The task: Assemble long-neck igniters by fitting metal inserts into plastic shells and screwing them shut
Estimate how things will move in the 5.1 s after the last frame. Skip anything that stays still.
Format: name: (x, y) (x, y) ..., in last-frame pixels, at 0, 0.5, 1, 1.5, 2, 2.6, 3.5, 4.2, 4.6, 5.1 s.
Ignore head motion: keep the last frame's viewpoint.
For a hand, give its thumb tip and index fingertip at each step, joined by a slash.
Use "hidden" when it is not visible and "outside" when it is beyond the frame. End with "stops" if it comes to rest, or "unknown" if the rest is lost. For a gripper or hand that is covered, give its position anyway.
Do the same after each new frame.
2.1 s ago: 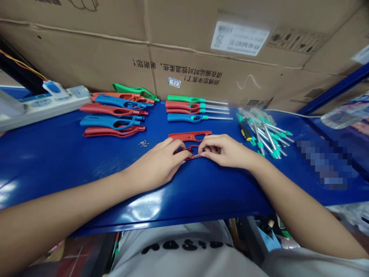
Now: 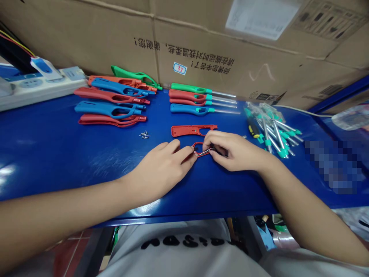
red igniter shell half with metal neck: (197, 151) (198, 151) (197, 151) (197, 151) (198, 151) (198, 151) (198, 151) (196, 153) (197, 157) (197, 159)
left hand: (185, 163)/(194, 157) (186, 164)/(197, 156) (188, 163)/(203, 158) (186, 163)/(202, 157) (184, 165)/(201, 157) (184, 165)/(201, 157) (187, 162)/(195, 158) (189, 160)/(197, 156) (191, 164)/(199, 159) (192, 165)/(199, 161)
right hand: (213, 153)/(206, 153) (209, 152)/(206, 154) (207, 151)/(205, 154) (211, 153)/(208, 152) (211, 151)/(207, 152) (212, 150)/(208, 151) (209, 151)/(209, 153) (201, 154)/(204, 157) (199, 159)/(206, 158) (206, 157)/(210, 161)

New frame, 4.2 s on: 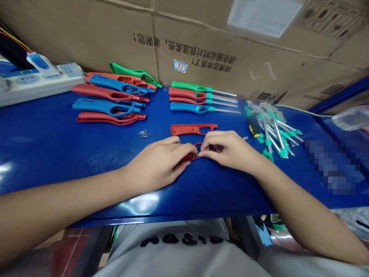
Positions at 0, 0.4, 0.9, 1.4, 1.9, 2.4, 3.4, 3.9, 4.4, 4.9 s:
left hand: (188, 159)/(196, 155) (190, 163)/(198, 159) (191, 165)/(198, 160) (192, 165)/(199, 161) (194, 165)/(201, 166) stops
right hand: (200, 153)/(203, 156) (199, 158)/(205, 157) (205, 156)/(210, 160) (202, 158)/(208, 160) (204, 158)/(209, 159) (205, 158)/(209, 159) (204, 155)/(207, 157) (205, 157)/(207, 160) (206, 158)/(207, 162) (208, 156)/(206, 162)

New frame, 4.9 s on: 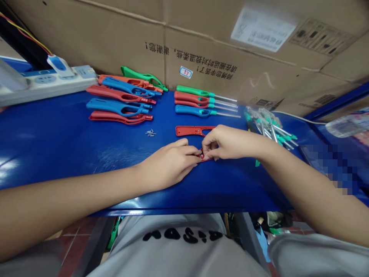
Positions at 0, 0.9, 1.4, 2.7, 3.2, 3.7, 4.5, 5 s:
left hand: (197, 164)/(203, 165) (197, 163)/(203, 164) (197, 163)/(203, 165) (192, 160)/(201, 157) (193, 158)/(200, 153) (193, 159)/(200, 154) (193, 156)/(203, 153) (193, 156)/(200, 156)
right hand: (210, 156)/(209, 161) (211, 157)/(210, 160) (212, 156)/(212, 161) (217, 155)/(216, 157) (217, 157)/(216, 160) (218, 153)/(213, 155) (258, 122)/(258, 118) (257, 122)/(257, 119)

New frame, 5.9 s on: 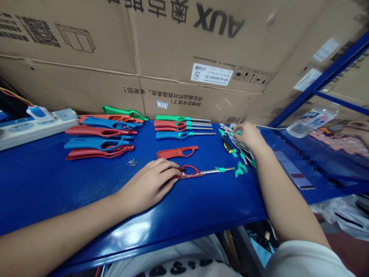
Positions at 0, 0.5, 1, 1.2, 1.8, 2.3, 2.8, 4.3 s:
right hand: (236, 136)/(234, 134) (235, 133)/(233, 134) (231, 138)/(230, 135) (230, 133)/(230, 132) (232, 125)/(233, 127) (230, 131)/(231, 128) (229, 124)/(228, 124) (191, 178)/(190, 179)

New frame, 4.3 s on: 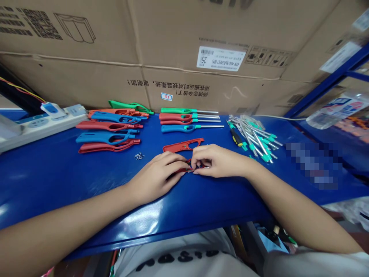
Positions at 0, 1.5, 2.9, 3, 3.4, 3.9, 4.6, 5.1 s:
red igniter shell half with metal neck: (189, 167) (189, 169) (186, 168) (186, 169) (184, 170) (182, 169) stops
small green plastic trigger: hidden (207, 144) (195, 155) (195, 157) (190, 166) (187, 167) stops
left hand: (183, 173)/(192, 170) (184, 174)/(185, 175) (184, 175)/(185, 164) stops
right hand: (197, 172)/(195, 173) (209, 144)/(205, 145) (199, 159)/(203, 160) (199, 160)/(203, 161) (198, 169)/(200, 172) (197, 168)/(197, 173) (196, 170)/(197, 175) (196, 171)/(199, 176)

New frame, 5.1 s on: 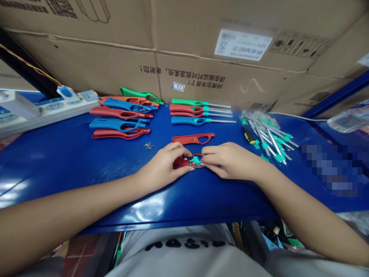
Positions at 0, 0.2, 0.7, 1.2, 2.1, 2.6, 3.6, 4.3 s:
red igniter shell half with metal neck: (190, 162) (190, 162) (193, 161) (193, 162) (195, 160) (198, 161) stops
right hand: (205, 164)/(207, 170) (202, 165)/(205, 169) (204, 158)/(210, 161) (210, 162)/(214, 166) (201, 164)/(212, 163) (218, 133)/(218, 127) (256, 116)/(255, 110) (263, 128)/(263, 127)

